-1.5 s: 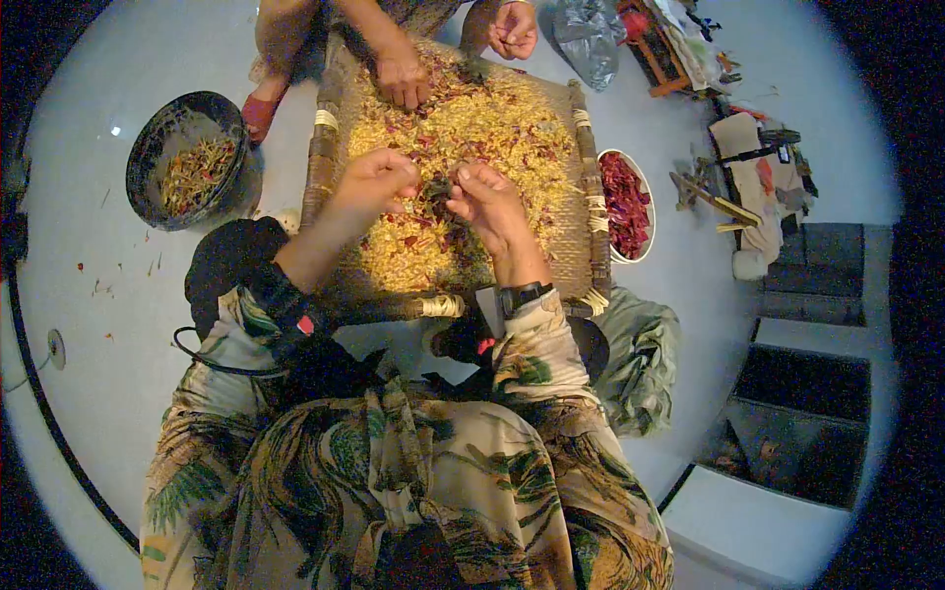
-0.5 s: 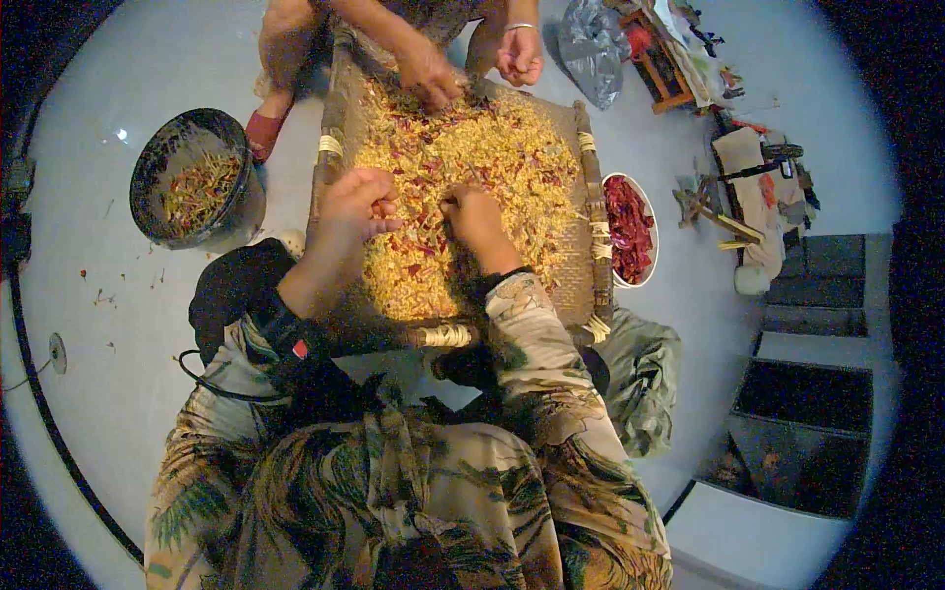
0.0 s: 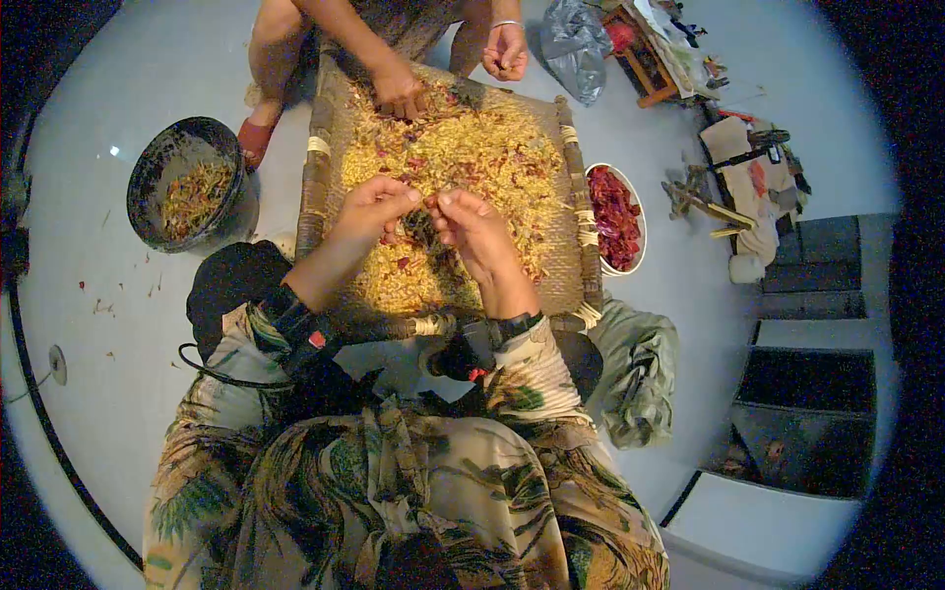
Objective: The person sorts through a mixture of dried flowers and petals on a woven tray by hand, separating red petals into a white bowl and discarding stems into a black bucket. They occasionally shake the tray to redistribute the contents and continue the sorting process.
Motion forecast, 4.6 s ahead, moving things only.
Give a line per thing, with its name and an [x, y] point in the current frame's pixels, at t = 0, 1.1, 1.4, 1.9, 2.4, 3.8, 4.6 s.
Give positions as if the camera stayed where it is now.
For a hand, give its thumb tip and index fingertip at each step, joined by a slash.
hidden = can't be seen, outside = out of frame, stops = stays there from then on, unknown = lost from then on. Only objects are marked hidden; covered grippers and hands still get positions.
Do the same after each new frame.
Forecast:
left hand: [414, 197]/[409, 200] [420, 210]/[415, 209] [413, 208]/[409, 210] [361, 160]/[373, 169] [375, 173]/[381, 182] [405, 202]/[404, 221] [411, 211]/[406, 202]
right hand: [444, 199]/[437, 206] [425, 218]/[425, 228] [420, 221]/[423, 228] [446, 221]/[444, 232] [416, 213]/[410, 224] [410, 215]/[406, 225] [432, 214]/[427, 222]

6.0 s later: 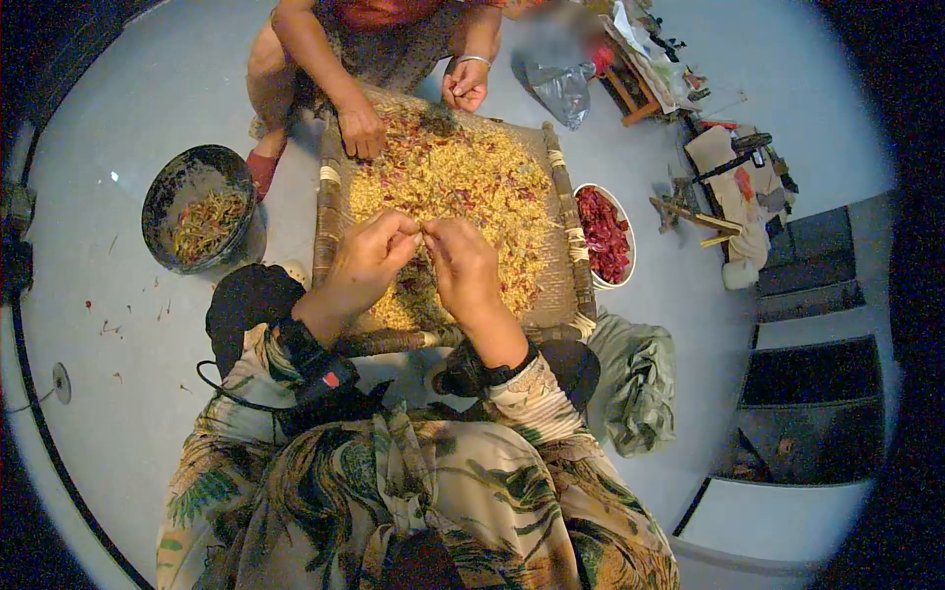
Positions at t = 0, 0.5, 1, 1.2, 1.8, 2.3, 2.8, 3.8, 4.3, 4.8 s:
left hand: [413, 239]/[409, 231] [400, 243]/[403, 237] [409, 241]/[410, 245] [416, 253]/[415, 251] [424, 278]/[423, 270] [429, 275]/[430, 269] [435, 270]/[439, 271] [455, 296]/[449, 299] [445, 263]/[440, 278] [370, 203]/[379, 215]
right hand: [436, 242]/[433, 226] [425, 256]/[411, 226] [423, 255]/[427, 241] [430, 263]/[431, 253] [445, 285]/[433, 271] [449, 281]/[442, 286] [454, 281]/[453, 290] [461, 306]/[459, 310] [533, 264]/[526, 273] [585, 263]/[580, 259]

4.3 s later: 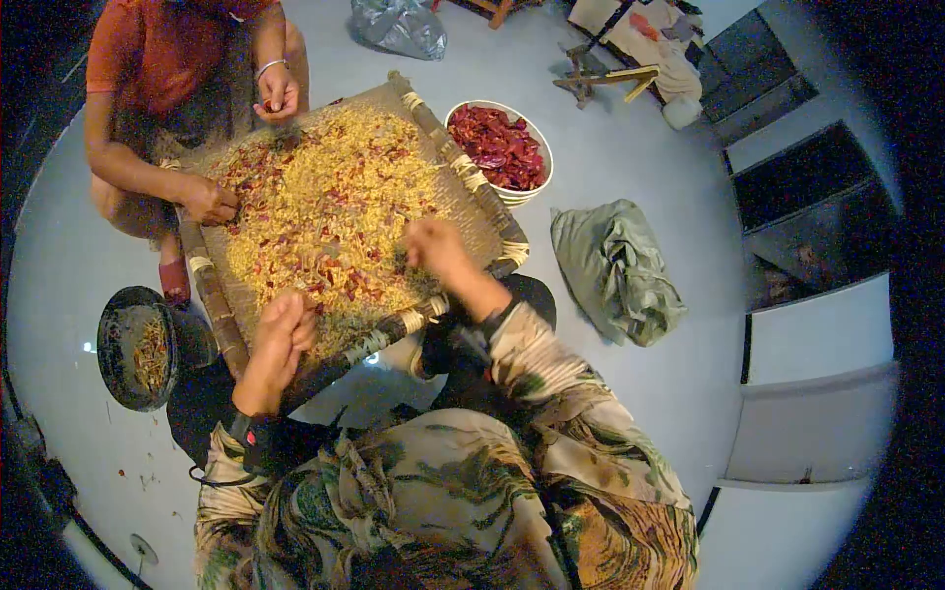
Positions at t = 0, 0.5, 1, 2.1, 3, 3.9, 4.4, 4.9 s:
left hand: [296, 295]/[301, 310] [204, 288]/[218, 292] [100, 343]/[118, 339] [365, 516]/[364, 504] [389, 495]/[390, 458] [226, 297]/[217, 290] stops
right hand: [408, 229]/[408, 240] [471, 192]/[466, 191] [452, 203]/[449, 200] [467, 253]/[465, 254] [452, 216]/[449, 215] [464, 188]/[476, 174] [469, 187]/[483, 179] [476, 184]/[489, 177]

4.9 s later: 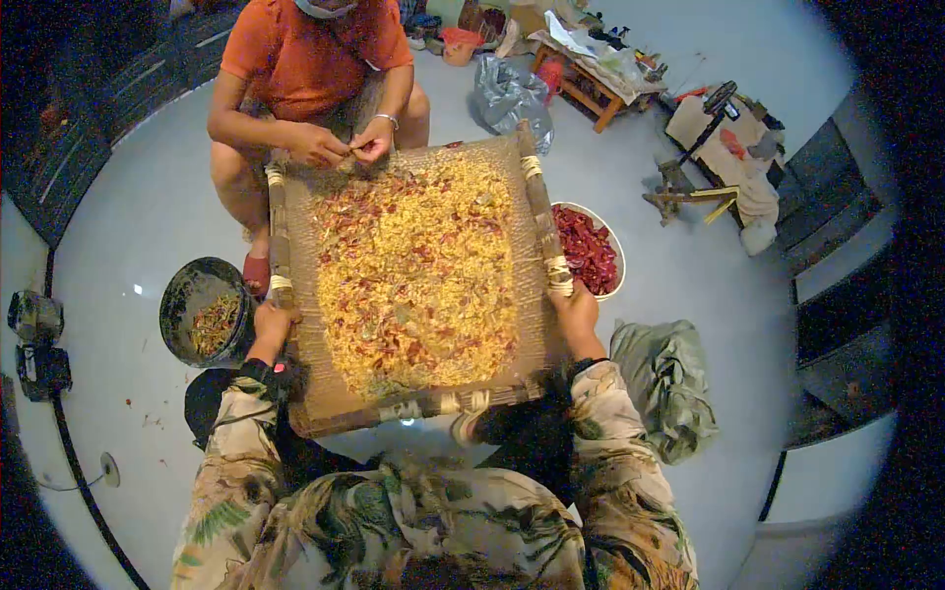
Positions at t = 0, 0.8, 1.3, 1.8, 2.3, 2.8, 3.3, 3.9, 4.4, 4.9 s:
square woven sieve tray: [413, 280] [440, 272] [422, 283] [411, 300] [437, 302] [430, 300] [414, 287] [409, 306] [406, 293] [410, 293]
left hand: [299, 312]/[291, 310] [324, 325]/[316, 309] [305, 311]/[299, 303] [295, 312]/[288, 306] [332, 330]/[320, 311] [317, 320]/[306, 307] [289, 308]/[277, 292] [288, 319]/[283, 311] [282, 319]/[270, 305] [290, 310]/[279, 301]
right hand: [557, 290]/[570, 286] [590, 288]/[598, 288] [575, 293]/[589, 292] [560, 301]/[572, 299] [589, 289]/[594, 289] [581, 288]/[589, 283] [566, 290]/[575, 281] [564, 284]/[573, 277] [553, 273]/[561, 269] [546, 279]/[556, 273]

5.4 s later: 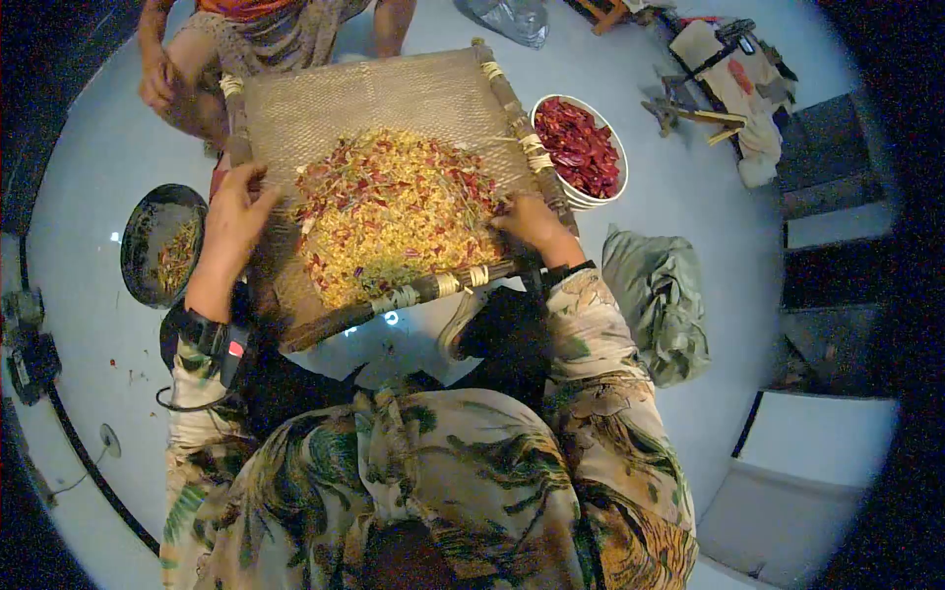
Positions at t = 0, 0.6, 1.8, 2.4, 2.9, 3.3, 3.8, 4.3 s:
left hand: [273, 190]/[259, 166] [314, 205]/[302, 198] [249, 175]/[239, 172] [237, 180]/[228, 180] [261, 179]/[253, 176] [273, 185]/[264, 182] stops
right hand: [499, 222]/[508, 197] [482, 217]/[495, 177] [350, 176]/[334, 146] [340, 224]/[329, 193] [378, 155]/[382, 140] [359, 163]/[363, 154] [375, 168]/[372, 164] [354, 193]/[352, 184]

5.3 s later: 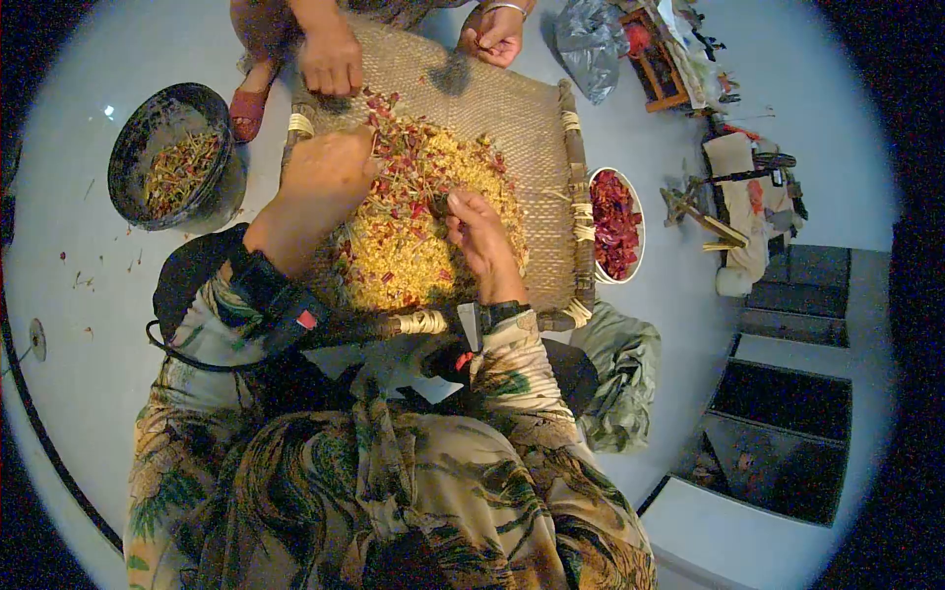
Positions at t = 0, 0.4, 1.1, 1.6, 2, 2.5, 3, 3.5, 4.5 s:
handful of dried red pieces: hidden [420, 203] [434, 216] [452, 219] [463, 242] [439, 238] [428, 239] [488, 221] [555, 229]
left hand: [365, 166]/[354, 157] [369, 162]/[357, 151] [375, 161]/[362, 151] [371, 166]/[353, 166] [377, 163]/[359, 157] [380, 168]/[359, 158] [379, 169]/[362, 162] [386, 172]/[366, 154] [392, 180]/[372, 162]
right hand: [450, 202]/[450, 198] [416, 215]/[421, 204] [422, 221]/[428, 215] [461, 210]/[455, 212] [462, 225]/[460, 222] [423, 239]/[432, 249] [412, 246]/[431, 252] [491, 208]/[487, 213] [579, 222]/[562, 214]

